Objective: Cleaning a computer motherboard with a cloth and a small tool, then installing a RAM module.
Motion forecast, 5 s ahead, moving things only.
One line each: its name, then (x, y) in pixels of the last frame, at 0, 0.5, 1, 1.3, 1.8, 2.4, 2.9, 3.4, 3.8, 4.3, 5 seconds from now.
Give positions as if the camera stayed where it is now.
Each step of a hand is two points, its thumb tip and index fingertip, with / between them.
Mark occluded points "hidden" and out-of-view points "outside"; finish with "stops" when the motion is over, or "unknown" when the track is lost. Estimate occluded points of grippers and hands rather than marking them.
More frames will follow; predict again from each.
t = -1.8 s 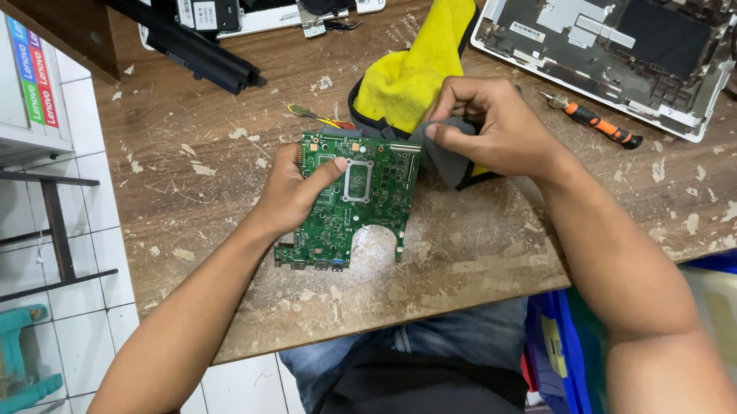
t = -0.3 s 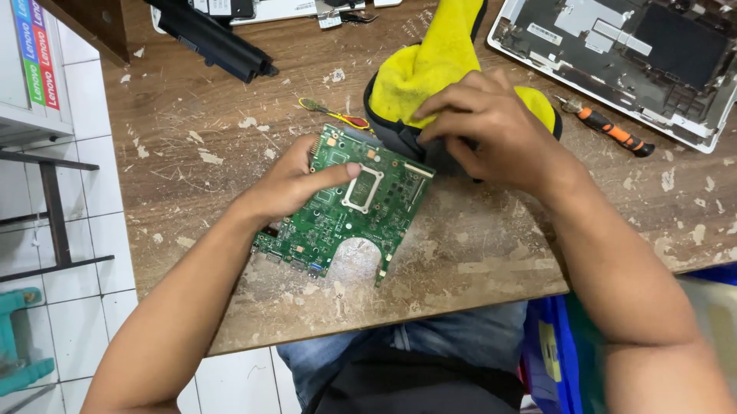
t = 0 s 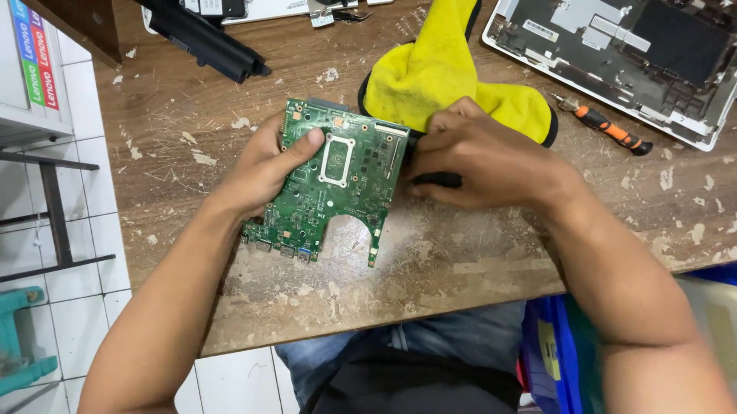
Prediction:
green motherboard: (329, 181) (319, 184) (340, 196) (341, 223) (352, 229) (358, 228) (347, 228) (347, 226) (348, 225) (337, 218) (343, 224)
small flat black tool: (435, 179) (429, 137) (425, 137) (435, 159) (423, 196) (423, 188) (415, 181) (415, 173) (418, 175) (422, 193) (419, 179)
left hand: (320, 137)/(285, 104) (313, 149)/(288, 157) (321, 142)/(327, 139) (324, 178)/(334, 156) (346, 204)/(346, 163) (355, 197)/(364, 155) (355, 188)/(362, 160) (355, 188)/(359, 162) (359, 186)/(363, 156) (350, 177)/(346, 153) (364, 186)/(362, 159)
right hand: (413, 196)/(411, 187) (417, 152)/(428, 139) (418, 147)/(418, 133) (407, 168)/(409, 161) (415, 205)/(410, 190) (402, 193)/(402, 184) (394, 187)/(403, 177) (396, 178)/(405, 172) (397, 179)/(405, 175) (401, 199)/(409, 198) (387, 181)/(395, 180)

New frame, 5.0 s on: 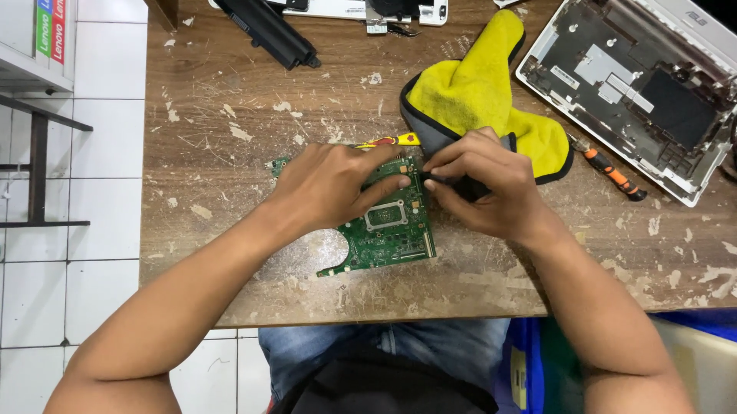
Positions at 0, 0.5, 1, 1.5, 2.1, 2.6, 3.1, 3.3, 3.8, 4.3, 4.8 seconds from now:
green motherboard: (371, 213) (367, 207) (372, 213) (369, 204) (368, 203) (369, 201) (379, 221) (377, 202) (381, 132) (403, 152) (387, 169)
small flat black tool: (453, 181) (450, 187) (456, 175) (453, 185) (452, 181) (461, 184) (461, 164) (470, 154) (492, 129) (482, 127) (472, 140)
left hand: (398, 180)/(398, 155) (395, 175)/(396, 149) (401, 183)/(404, 157) (394, 171)/(398, 141) (395, 168)/(400, 137) (398, 163)/(399, 130) (414, 195)/(422, 160) (399, 176)/(406, 136) (369, 152)/(347, 137) (415, 201)/(386, 189) (408, 250)/(420, 159)
right hand: (422, 178)/(430, 178) (419, 181)/(428, 184) (427, 170)/(434, 172) (422, 181)/(429, 183) (419, 176)/(429, 179) (434, 185)/(444, 185) (435, 160)/(445, 159) (444, 153)/(456, 150) (480, 127)/(493, 119) (474, 131)/(482, 117) (457, 154)/(462, 139)

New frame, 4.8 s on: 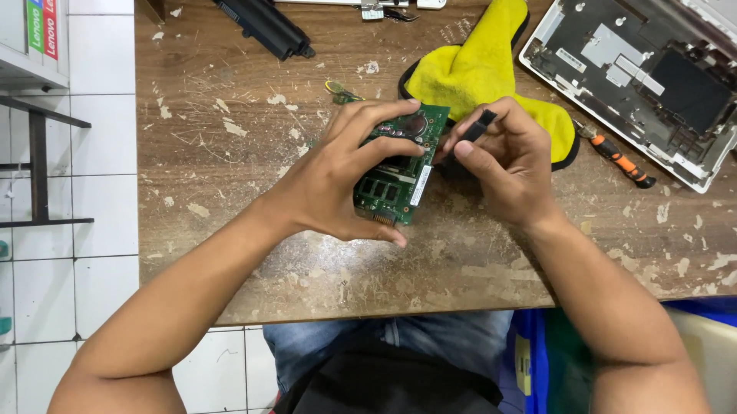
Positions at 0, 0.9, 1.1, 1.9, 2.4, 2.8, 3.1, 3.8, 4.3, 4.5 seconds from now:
green motherboard: (386, 164) (367, 157) stops
small flat black tool: (473, 131) (454, 149) (452, 148) (449, 152) (450, 154) (449, 148) (449, 148) (451, 158) (461, 152) (451, 161)
left hand: (408, 247)/(419, 153) (403, 222)/(402, 114) (407, 218)/(402, 111) (410, 214)/(404, 112) (411, 214)/(406, 114) (409, 217)/(408, 117) (411, 216)/(407, 117) (411, 217)/(405, 117) (409, 210)/(405, 114) (407, 209)/(403, 114)
right hand: (458, 146)/(463, 131) (437, 164)/(453, 148) (436, 160)/(455, 148) (432, 162)/(455, 155) (430, 167)/(453, 156) (432, 158)/(457, 152) (432, 160)/(454, 151) (432, 168)/(454, 159) (445, 164)/(465, 152) (433, 172)/(456, 158)

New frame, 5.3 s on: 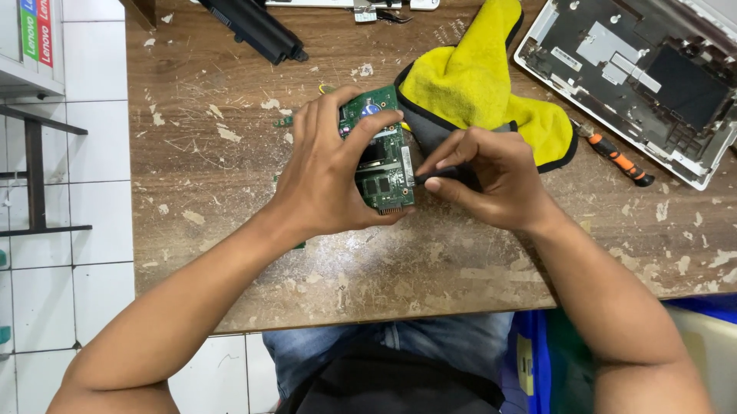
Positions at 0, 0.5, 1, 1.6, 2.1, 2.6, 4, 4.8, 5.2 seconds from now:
small flat black tool: (446, 175) (446, 175) (446, 173) (455, 150) (447, 155) (456, 148) (448, 164) (451, 150) (447, 157)
left hand: (407, 209)/(396, 114) (406, 208)/(396, 113) (407, 208)/(396, 113) (405, 205)/(394, 110) (407, 221)/(402, 123) (400, 215)/(399, 118) (405, 220)/(402, 124) stops
right hand: (424, 187)/(444, 176) (424, 190)/(444, 176) (427, 186)/(447, 172) (439, 161)/(457, 149) (430, 164)/(452, 155) (437, 160)/(459, 147) (426, 176)/(449, 164) (434, 161)/(455, 150) (429, 168)/(449, 155)

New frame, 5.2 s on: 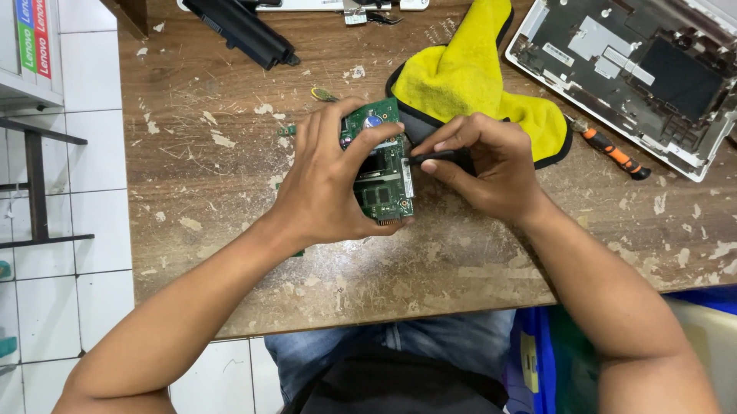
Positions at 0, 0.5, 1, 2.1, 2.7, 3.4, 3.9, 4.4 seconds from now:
small flat black tool: (440, 156) (440, 159) (444, 144) (441, 143) (442, 141) (445, 136) (442, 146) (438, 149)
left hand: (402, 223)/(397, 127) (402, 224)/(396, 127) (395, 221)/(396, 132) (407, 232)/(395, 113) (404, 238)/(401, 119) (406, 243)/(407, 124) stops
right hand: (422, 168)/(441, 155) (423, 173)/(440, 160) (418, 158)/(427, 141) (417, 138)/(425, 138) (415, 139)/(421, 134) (419, 134)/(427, 128) (412, 151)/(419, 141) (411, 152)/(413, 142)

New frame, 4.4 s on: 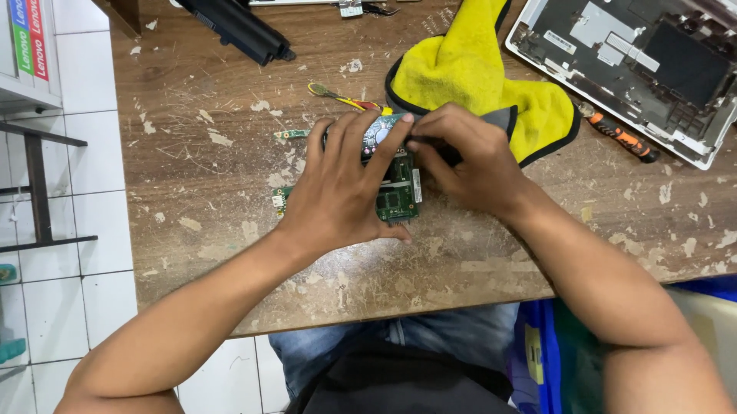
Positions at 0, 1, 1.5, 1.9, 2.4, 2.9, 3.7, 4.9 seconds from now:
green motherboard: (359, 176) (363, 178) (364, 178) (362, 179) (359, 177) (356, 180) (353, 181) (350, 190)
small flat black tool: (438, 143) (430, 151) (427, 165) (435, 156) (430, 158) (438, 132) (431, 150) (432, 144)
left hand: (406, 241)/(405, 117) (409, 248)/(404, 115) (412, 250)/(408, 116) (411, 251)/(406, 116) (407, 251)/(400, 114) (408, 255)/(401, 115) (405, 260)/(401, 129) (367, 178)/(366, 167)
right hand: (410, 146)/(412, 136) (403, 155)/(400, 142) (397, 169)/(394, 163) (410, 160)/(413, 149) (404, 169)/(402, 154) (418, 140)/(421, 130) (409, 160)/(404, 145) (411, 154)/(407, 141)

